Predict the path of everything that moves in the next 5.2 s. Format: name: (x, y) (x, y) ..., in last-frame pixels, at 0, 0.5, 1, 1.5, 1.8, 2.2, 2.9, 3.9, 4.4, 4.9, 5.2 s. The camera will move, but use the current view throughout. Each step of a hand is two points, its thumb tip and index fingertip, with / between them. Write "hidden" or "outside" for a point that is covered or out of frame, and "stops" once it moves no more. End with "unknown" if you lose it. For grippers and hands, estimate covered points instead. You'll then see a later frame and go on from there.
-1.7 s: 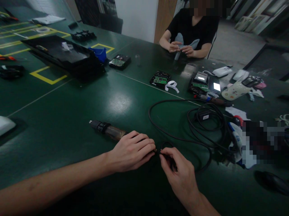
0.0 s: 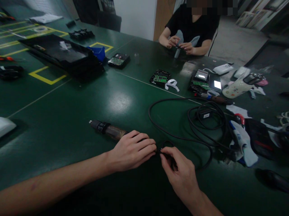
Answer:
electric screwdriver: (121, 134) (121, 135) (116, 126) (87, 96) (95, 101) (130, 125) (122, 128) (123, 127) (125, 131) stops
black power cable: (197, 124) (197, 125) (197, 124) (187, 120) (188, 120) (197, 124) stops
left hand: (153, 153)/(157, 147) (154, 152)/(157, 146) (145, 142)/(150, 139) (111, 101)/(112, 100) (121, 109)/(123, 107) (149, 157)/(153, 155) (148, 147)/(153, 141) (152, 148)/(155, 142) (152, 153)/(154, 149) stops
right hand: (163, 155)/(161, 153) (163, 156)/(160, 154) (165, 159)/(161, 155) (169, 160)/(163, 156) (166, 161)/(159, 157) (162, 156)/(158, 153) stops

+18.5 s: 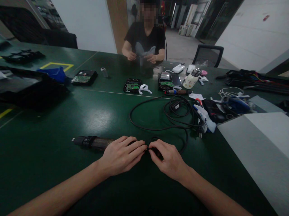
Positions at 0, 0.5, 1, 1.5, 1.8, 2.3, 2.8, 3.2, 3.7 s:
left hand: (142, 153)/(147, 146) (142, 151)/(145, 146) (142, 153)/(147, 146) (143, 151)/(145, 145) (143, 151)/(145, 145) (143, 152)/(146, 146) (144, 154)/(146, 146) (143, 152)/(150, 144) (143, 153)/(153, 143)

